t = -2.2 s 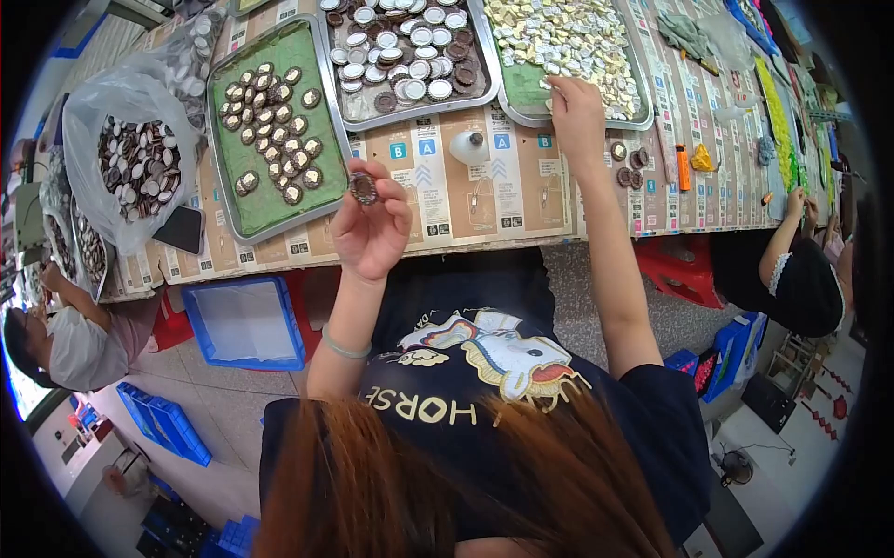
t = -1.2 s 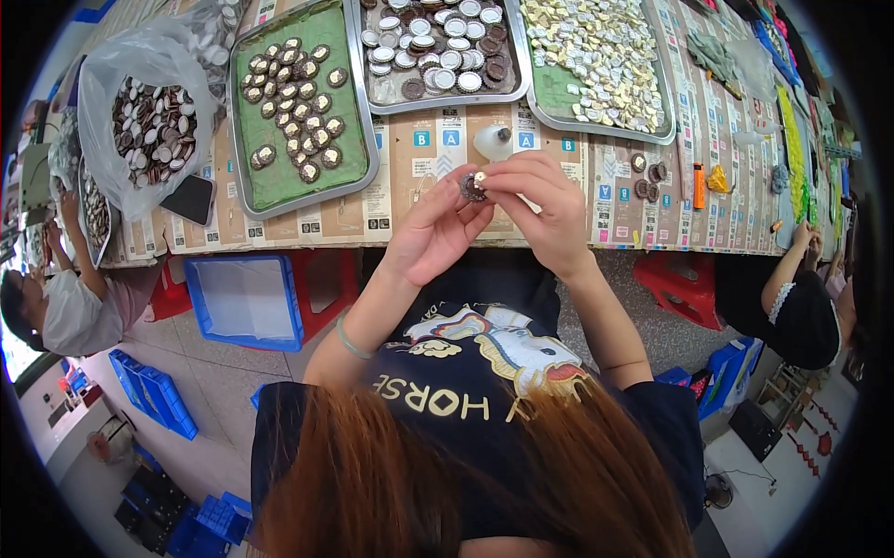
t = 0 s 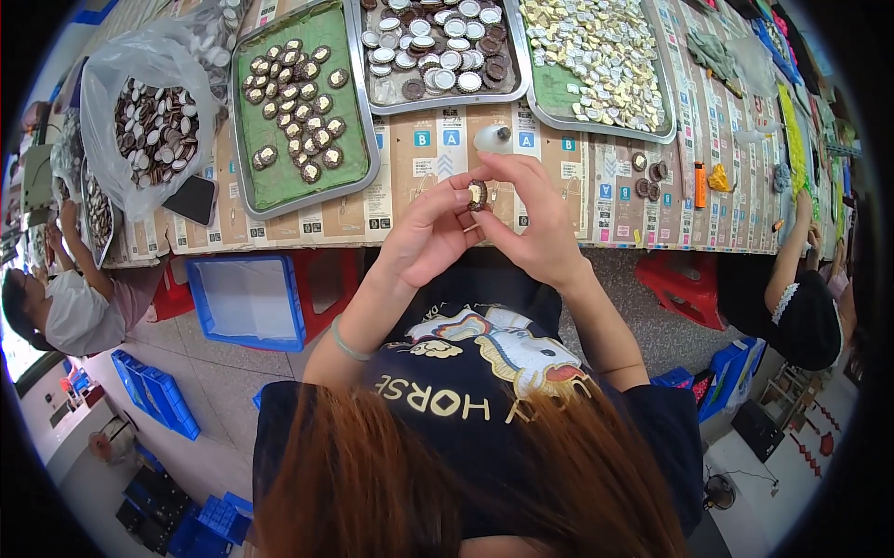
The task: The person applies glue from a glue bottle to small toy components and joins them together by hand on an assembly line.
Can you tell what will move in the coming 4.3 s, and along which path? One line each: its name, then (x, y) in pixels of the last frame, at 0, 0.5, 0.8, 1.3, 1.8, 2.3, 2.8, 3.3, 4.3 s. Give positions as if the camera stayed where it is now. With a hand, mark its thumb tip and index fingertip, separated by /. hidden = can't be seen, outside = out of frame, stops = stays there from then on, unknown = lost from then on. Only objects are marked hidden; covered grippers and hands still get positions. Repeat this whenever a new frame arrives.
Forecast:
translucent glue bottle: (493, 139) (493, 139) (493, 139) (498, 142) (515, 156) (540, 177) (535, 175) (543, 177) (492, 140)
brown round toy base: (476, 195) (425, 155) (389, 146) (340, 137) stops
brown round toy base: hidden hidden hidden (413, 87) (450, 166) (436, 170) (445, 174) (438, 174) (446, 166)
small gold insert: (475, 194) (426, 155) (390, 146) (340, 136) stops
left hand: (464, 191)/(483, 173) (413, 159)/(416, 140) (341, 113)/(334, 102) (421, 90)/(416, 86) (431, 164)/(450, 143) (406, 164)/(437, 151) (415, 165)/(448, 154) (415, 168)/(436, 159) (423, 175)/(434, 142)
right hand: (488, 214)/(484, 158) (497, 209)/(506, 155) (542, 175)/(557, 138) (488, 161)/(498, 130) (510, 174)/(504, 139) (527, 194)/(557, 159) (521, 188)/(550, 163) (532, 192)/(559, 162) (582, 92)/(577, 80)

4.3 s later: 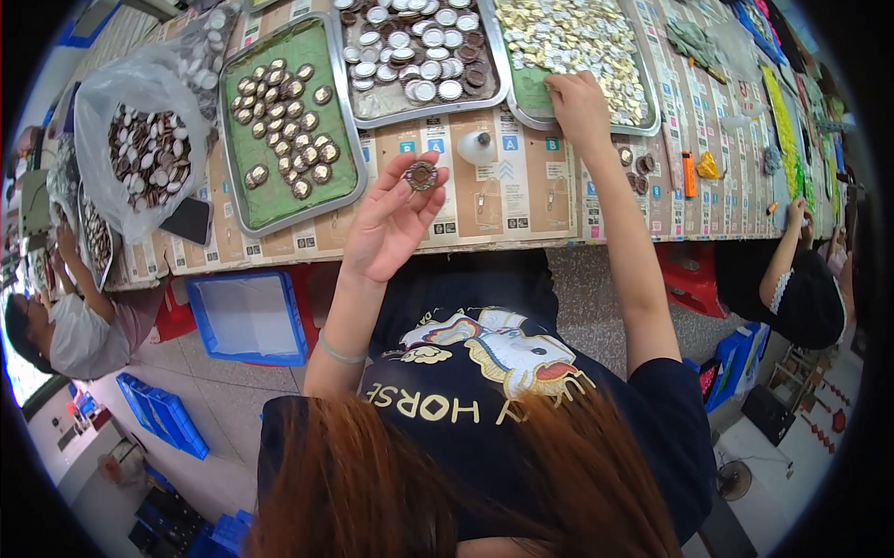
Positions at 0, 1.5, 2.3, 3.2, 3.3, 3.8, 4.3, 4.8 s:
brown round toy base: (422, 176) (430, 195) (441, 206) (453, 211) (452, 211) (457, 209) (459, 214) (458, 218)
small gold insert: hidden (551, 128) (500, 179) (453, 207) (451, 208) (455, 209) stops
left hand: (401, 186)/(409, 153) (417, 204)/(425, 177) (420, 204)/(441, 193) (434, 207)/(456, 195) (432, 207)/(455, 196) (434, 206)/(457, 194) (445, 209)/(456, 197) (433, 208)/(443, 197)
right hand: (556, 91)/(551, 80) (559, 134)/(553, 124) (507, 187)/(508, 182) (469, 217)/(461, 208) (469, 217)/(461, 207) (471, 225)/(464, 204) (467, 232)/(462, 191) (470, 230)/(460, 203)

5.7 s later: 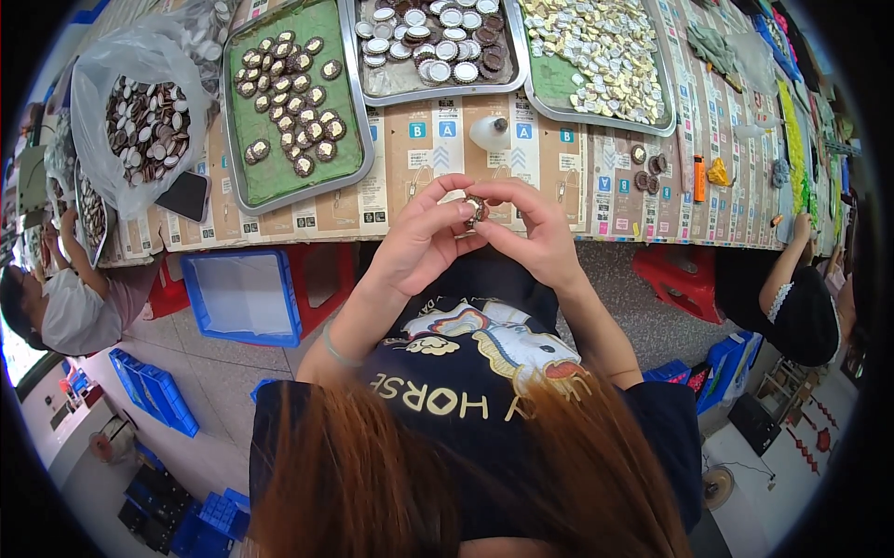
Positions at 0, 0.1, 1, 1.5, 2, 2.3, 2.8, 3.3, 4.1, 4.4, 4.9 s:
translucent glue bottle: (490, 133) (490, 133) (490, 133) (492, 126) (490, 165) (465, 180) (524, 168) (536, 165) (527, 165) (546, 153) (505, 126)
brown round toy base: (475, 211) (478, 204) (309, 127) hidden hidden hidden hidden hidden hidden hidden hidden
brown round toy base: hidden hidden hidden (437, 60) (459, 128) (440, 152) (418, 154) (433, 162) (434, 167) (417, 169) (414, 147)
left hand: (464, 206)/(470, 182) (462, 200)/(469, 179) (317, 119)/(317, 117) (432, 67)/(438, 47) (450, 124)/(456, 115) (428, 165)/(437, 144) (391, 158)/(417, 132) (403, 155)/(437, 148) (405, 157)/(441, 152) (397, 159)/(419, 157) (404, 166)/(405, 124)
right hand: (486, 228)/(476, 193) (486, 226)/(479, 186) (517, 190)/(518, 158) (490, 146)/(502, 117) (492, 181)/(480, 131) (465, 198)/(455, 152) (518, 189)/(524, 144) (526, 179)/(552, 149) (515, 177)/(541, 151) (538, 161)/(553, 138) (506, 141)/(525, 111)

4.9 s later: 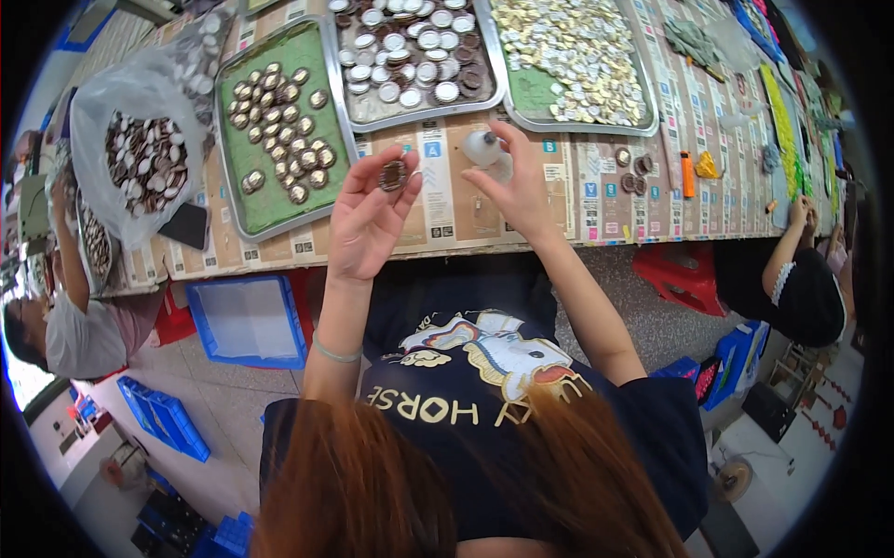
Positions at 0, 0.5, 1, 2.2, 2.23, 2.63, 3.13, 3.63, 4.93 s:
brown round toy base: (393, 176) (388, 195) (422, 196) (448, 212) (449, 211) (449, 214) (451, 222) (450, 221) hidden
small gold insert: hidden hidden (497, 167) (449, 208) (449, 208) (448, 209) (449, 220) (450, 218) hidden
left hand: (385, 194)/(384, 156) (365, 207)/(367, 172) (401, 203)/(415, 176) (427, 207)/(448, 197) (428, 206)/(448, 196) (426, 206)/(451, 197) (440, 218)/(455, 200) (434, 211)/(444, 199) (368, 102)/(371, 82)
right hand: (482, 161)/(499, 131) (557, 90)/(558, 80) (511, 160)/(506, 153) (464, 221)/(457, 210) (464, 222)/(456, 211) (460, 230)/(450, 211) (456, 239)/(451, 182) (456, 234)/(458, 178) (470, 161)/(474, 135)

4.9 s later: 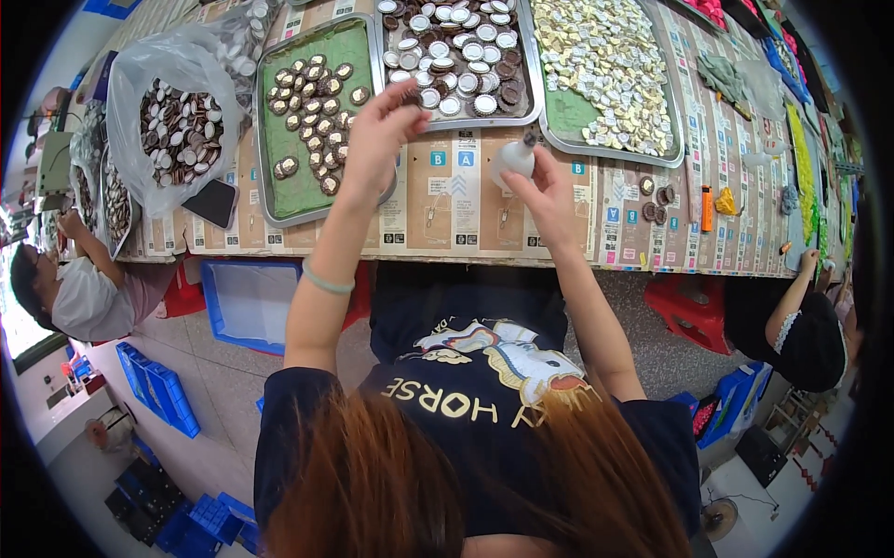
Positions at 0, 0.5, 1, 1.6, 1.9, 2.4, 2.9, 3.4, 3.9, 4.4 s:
translucent glue bottle: (514, 162) (520, 185) (549, 200) (539, 199) (539, 199) (558, 193) (515, 169) (507, 168) stops
brown round toy base: (412, 98) (487, 199) (455, 188) (459, 191) (459, 190) (450, 191) (449, 176) (436, 193) (452, 190) (481, 205)
small gold insert: hidden hidden hidden hidden hidden hidden hidden (601, 130) (575, 163) (504, 205)
left hand: (415, 108)/(419, 89) (471, 199)/(485, 175) (425, 187)/(449, 167) (432, 187)/(460, 172) (432, 185)/(460, 170) (429, 189)/(445, 173) (438, 199)/(435, 162) (416, 211)/(412, 173) (429, 194)/(451, 172) (464, 208)/(482, 192)
right hand: (506, 175)/(511, 151) (517, 192)/(507, 166) (535, 218)/(558, 184) (526, 211)/(550, 186) (522, 212)/(547, 190) (549, 202)/(567, 179) (513, 182)/(530, 152) (604, 132)/(614, 134) (584, 158)/(584, 153) (516, 214)/(515, 201)

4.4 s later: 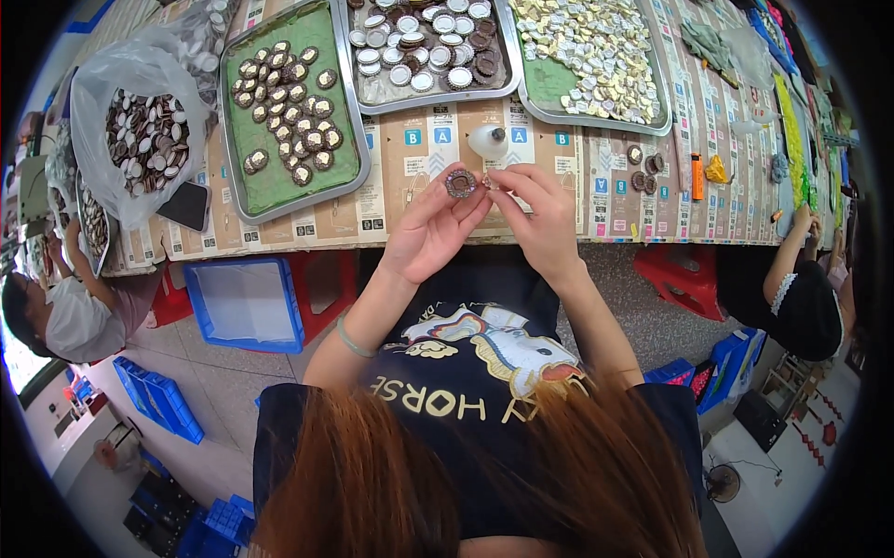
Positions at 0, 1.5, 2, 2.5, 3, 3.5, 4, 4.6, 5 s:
translucent glue bottle: (487, 139) (487, 139) (487, 139) (487, 139) (489, 136) (517, 157) (532, 177) (523, 177) (531, 177)
brown round toy base: (461, 183) (474, 194) (470, 203) (302, 121) hidden hidden hidden hidden hidden
brown round toy base: hidden hidden hidden hidden (384, 65) (414, 157) (423, 172) (428, 173) (420, 171)
small gold insert: (486, 181) (473, 192) (468, 201) hidden hidden hidden hidden hidden hidden
left hand: (441, 187)/(461, 168) (453, 189)/(474, 175) (460, 196)/(476, 183) (312, 110)/(311, 101) (394, 70)/(378, 53) (382, 153)/(415, 134) (390, 166)/(422, 152) (395, 165)/(431, 157) (392, 163)/(422, 160)
right hand: (500, 191)/(499, 176) (482, 212)/(481, 168) (475, 222)/(484, 154) (528, 184)/(545, 142) (485, 154)/(498, 122) (506, 174)/(507, 139) (517, 197)/(548, 160) (503, 193)/(535, 168) (513, 197)/(543, 166)

